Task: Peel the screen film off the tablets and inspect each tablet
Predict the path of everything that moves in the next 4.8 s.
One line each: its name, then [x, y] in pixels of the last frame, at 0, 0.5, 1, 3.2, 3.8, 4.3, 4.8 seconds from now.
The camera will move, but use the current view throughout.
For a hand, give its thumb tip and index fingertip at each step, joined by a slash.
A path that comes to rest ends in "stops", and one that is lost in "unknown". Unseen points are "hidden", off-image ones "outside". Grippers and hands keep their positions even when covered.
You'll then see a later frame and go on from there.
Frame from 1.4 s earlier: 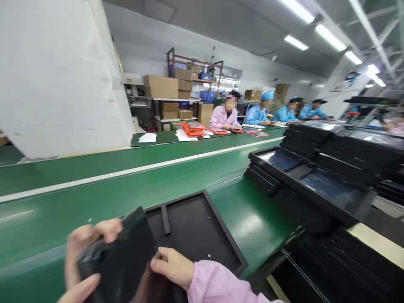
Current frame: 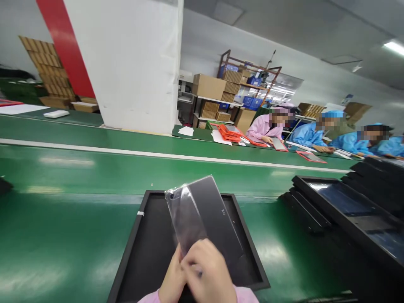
dark gray tablet: hidden [209, 231] [205, 229] [226, 229] stops
clear plastic film: [188, 219] [156, 276] [185, 228] hidden hidden hidden hidden
clear plastic film: hidden hidden hidden [186, 243] [184, 240] [168, 249] [146, 260]
right hand: [189, 248]/[185, 258] [171, 248]/[161, 236] [189, 269]/[186, 275] [226, 237]/[220, 233] [205, 237]/[203, 238] unknown

